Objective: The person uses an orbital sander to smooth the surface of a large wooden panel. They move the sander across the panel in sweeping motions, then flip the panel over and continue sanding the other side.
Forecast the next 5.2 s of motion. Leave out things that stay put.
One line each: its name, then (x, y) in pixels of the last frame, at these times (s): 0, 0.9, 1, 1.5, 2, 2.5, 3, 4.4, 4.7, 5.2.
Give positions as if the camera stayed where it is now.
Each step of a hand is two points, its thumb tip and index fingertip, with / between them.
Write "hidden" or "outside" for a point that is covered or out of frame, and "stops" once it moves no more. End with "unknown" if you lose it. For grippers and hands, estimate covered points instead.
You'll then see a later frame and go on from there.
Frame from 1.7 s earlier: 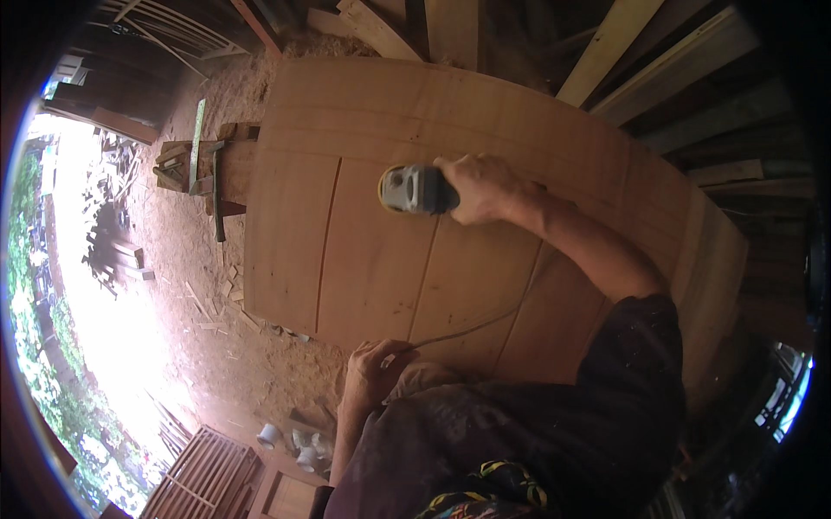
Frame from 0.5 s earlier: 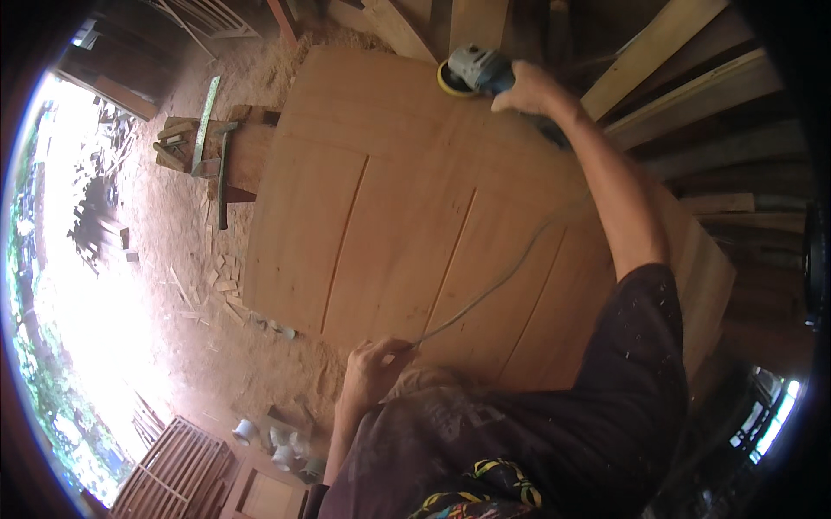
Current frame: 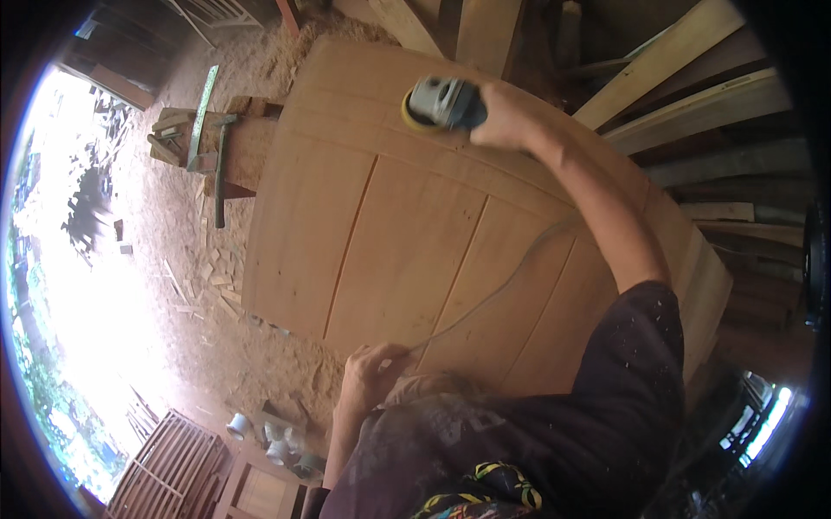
blue and grey electric disc sander: (451, 105) (436, 95) (455, 68) (373, 172) (434, 52) (392, 84) (336, 159) (378, 28) (382, 50) (295, 276)
grey power cord: (495, 292) (464, 294) (466, 279) (458, 321) (453, 274) (452, 267) (440, 306) (438, 233) (407, 263) (348, 385)
left hand: (410, 360)/(403, 352) (377, 356)/(372, 350) (378, 352)/(372, 346) (375, 351)/(370, 345) (367, 348)/(363, 342) (363, 342)/(359, 336) (358, 345)/(354, 339) (356, 342)/(353, 335) (324, 374)/(322, 370) (301, 409)/(295, 404)
right hand: (478, 129)/(478, 102) (462, 118)/(465, 96) (469, 96)/(478, 78) (410, 179)/(408, 147) (442, 86)/(453, 62) (413, 105)/(417, 82) (374, 160)/(369, 134) (389, 53)/(401, 31) (375, 80)/(393, 74) (312, 300)/(309, 262)

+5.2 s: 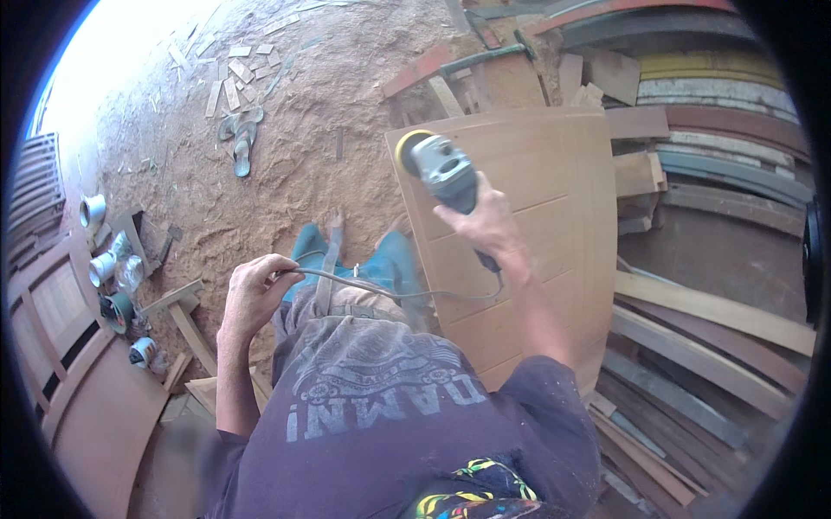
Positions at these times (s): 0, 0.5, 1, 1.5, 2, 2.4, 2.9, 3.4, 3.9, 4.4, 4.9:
blue and grey electric disc sander: (447, 175) (480, 164) (517, 155) (549, 145) (578, 138) (606, 138) (507, 165) (475, 169) (557, 154) (596, 143) (570, 169)
grey power cord: (400, 296) (432, 283) (467, 270) (494, 257) (511, 247) (523, 238) (437, 277) (431, 284) (496, 269) (516, 252) (463, 277)
left hand: (299, 277)/(295, 266) (329, 267)/(322, 258) (357, 258)/(352, 248) (375, 250)/(373, 240) (395, 239)/(395, 230) (410, 241)/(410, 231) (337, 247)/(334, 236) (329, 252)/(325, 242) (393, 254)/(394, 243) (417, 255)/(419, 245) (347, 266)/(346, 255)
right hand: (444, 206)/(466, 181) (479, 192)/(496, 172) (515, 182)/(530, 166) (545, 167)/(557, 152) (574, 160)/(580, 149) (595, 151)/(605, 150) (501, 192)/(517, 181) (480, 197)/(495, 183) (558, 177)/(566, 168) (588, 163)/(597, 156) (552, 186)/(560, 177)

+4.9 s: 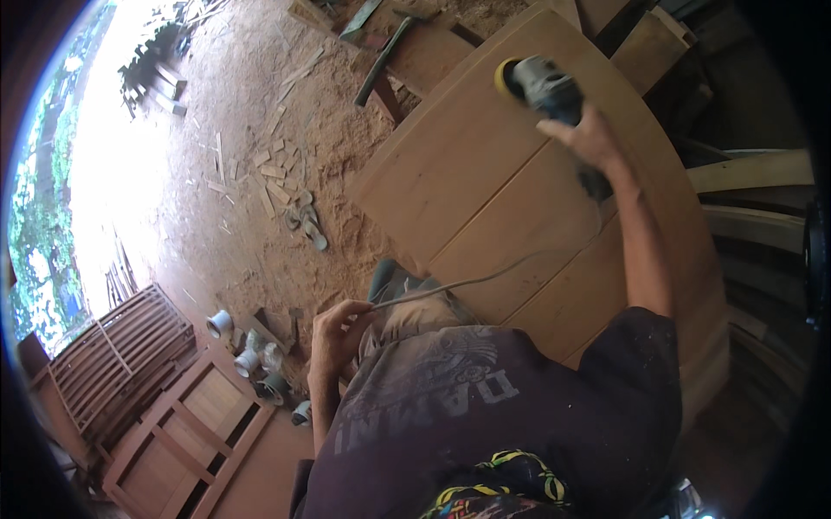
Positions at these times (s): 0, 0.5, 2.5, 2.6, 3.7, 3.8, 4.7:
blue and grey electric disc sander: (551, 95) (449, 197) (463, 230) (470, 223) (634, 80) (641, 91) (520, 215)
grey power cord: (493, 275) (458, 313) (466, 341) (467, 340) (583, 257) (574, 266) (511, 342)
left hand: (372, 313)/(369, 304) (367, 321)/(363, 313) (378, 341)/(375, 333) (379, 343)/(374, 335) (464, 320)/(459, 309) (454, 325)/(449, 314) (417, 351)/(414, 342)
right hand: (539, 128)/(551, 108) (472, 220)/(479, 198) (482, 254)/(488, 225) (487, 248)/(495, 221) (629, 102)/(636, 91) (630, 110)/(636, 98) (535, 244)/(545, 217)

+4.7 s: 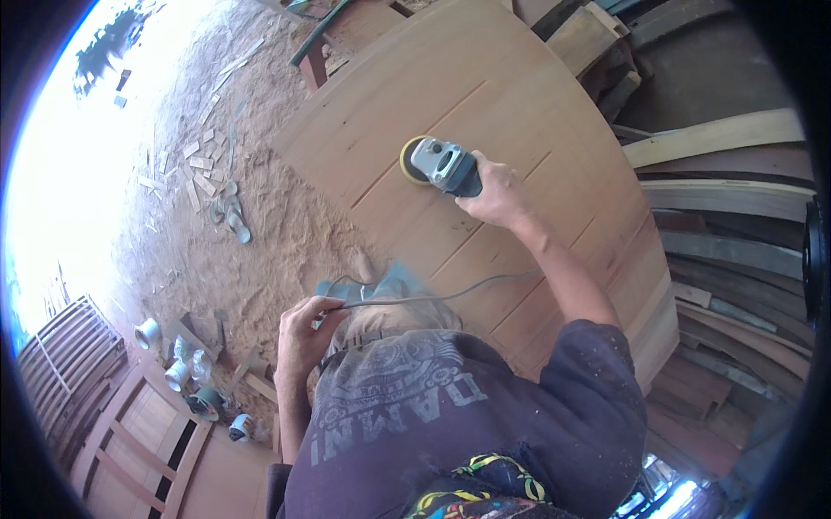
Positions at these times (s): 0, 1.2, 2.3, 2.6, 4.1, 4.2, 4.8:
blue and grey electric disc sander: (445, 166) (569, 86) (513, 138) (555, 99) (509, 166) (525, 153) (596, 99)
grey power cord: (445, 297) (500, 239) (502, 278) (538, 247) (511, 299) (522, 289) (557, 253)
left hand: (342, 313)/(338, 303) (389, 306)/(381, 297) (394, 307)/(389, 298) (425, 299)/(419, 289) (406, 326)/(401, 317) (416, 322)/(411, 313) (458, 316)/(451, 307)
right hand: (462, 194)/(471, 168) (554, 101)/(559, 94) (523, 163)/(528, 138) (561, 124)/(564, 109) (523, 190)/(527, 169) (538, 177)/(541, 157) (591, 124)/(594, 113)

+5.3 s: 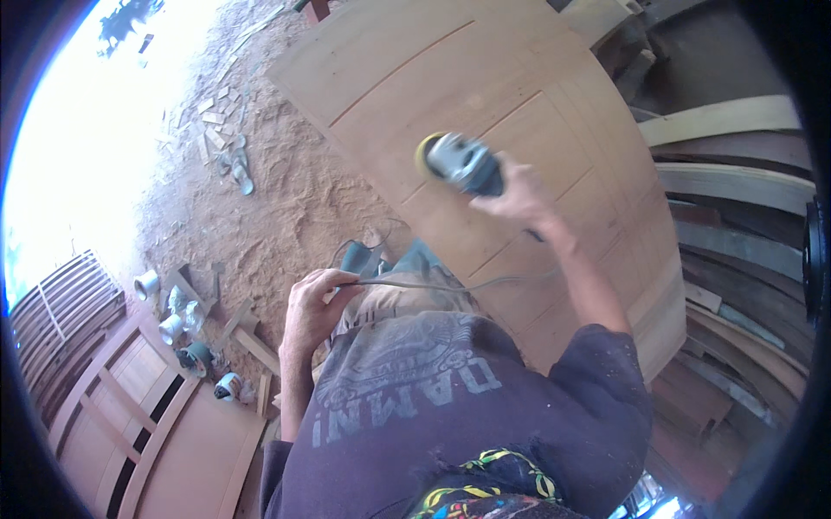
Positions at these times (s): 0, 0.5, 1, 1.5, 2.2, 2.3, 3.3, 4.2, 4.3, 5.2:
blue and grey electric disc sander: (465, 165) (497, 141) (580, 90) (631, 101) (475, 256) (472, 261) (553, 382) (573, 423) (578, 422) (623, 400)
grey power cord: (461, 289) (480, 272) (538, 223) (527, 204) (317, 246) (315, 245) (455, 333) (550, 360) (564, 363) (600, 381)
left hand: (358, 290)/(354, 278) (362, 281)/(359, 271) (418, 244)/(414, 233) (384, 242)/(380, 234) (407, 271)/(412, 244) (409, 286)/(411, 261) (416, 304)/(413, 288) (534, 305)/(526, 299) (554, 312)/(544, 309) (580, 378)/(570, 378)
right hand: (477, 197)/(490, 169) (510, 169)/(521, 148) (585, 117)/(590, 104) (615, 103)/(619, 106) (494, 256)/(481, 233) (483, 262)/(470, 241) (556, 377)/(549, 370) (580, 422)/(572, 412) (586, 421)/(579, 411) (628, 400)/(621, 392)

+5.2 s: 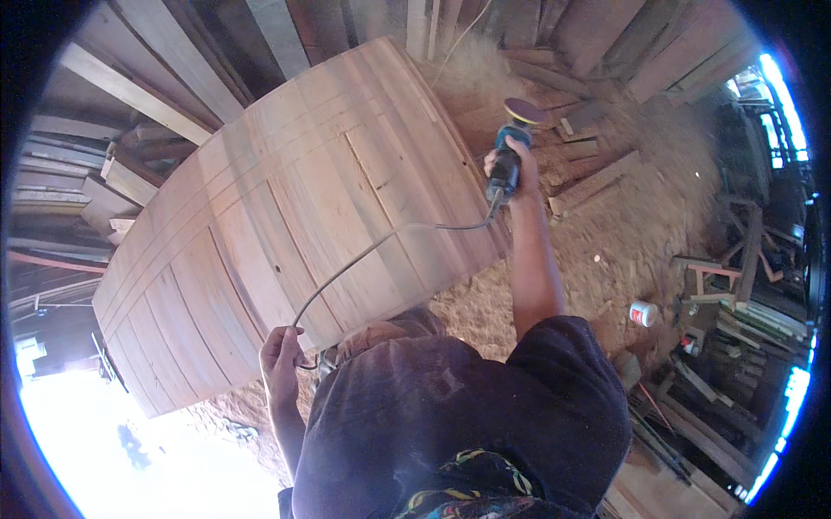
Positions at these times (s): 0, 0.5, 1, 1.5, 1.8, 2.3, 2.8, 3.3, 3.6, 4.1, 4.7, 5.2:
blue and grey electric disc sander: (510, 147) (511, 133) (468, 107) (486, 97) (465, 99) (416, 74) (340, 163) (464, 245) (377, 322) (403, 235) (283, 236) (380, 84)
grey power cord: (387, 236) (396, 244) (406, 235) (423, 214) (423, 229) (361, 198) (334, 267) (413, 359) (369, 406) (345, 370) (308, 355) (320, 252)
left hand: (288, 328)/(300, 331) (302, 320)/(311, 324) (308, 332)/(317, 336) (330, 316)/(336, 322) (318, 317)/(325, 323) (306, 330)/(316, 334) (286, 366)/(296, 368) (316, 381)/(316, 380) (292, 402)/(292, 399) (301, 429)/(301, 427) (268, 411)/(268, 410) (291, 391)/(288, 387)
right hand: (510, 137)/(495, 148) (508, 127)/(496, 140) (464, 96)/(457, 113) (480, 85)/(478, 103) (462, 89)/(460, 107) (405, 65)/(407, 82) (327, 168)/(340, 178) (456, 250)/(461, 260) (369, 333)/(377, 329) (392, 232)/(394, 242) (273, 244)/(286, 245) (365, 77)/(375, 82)

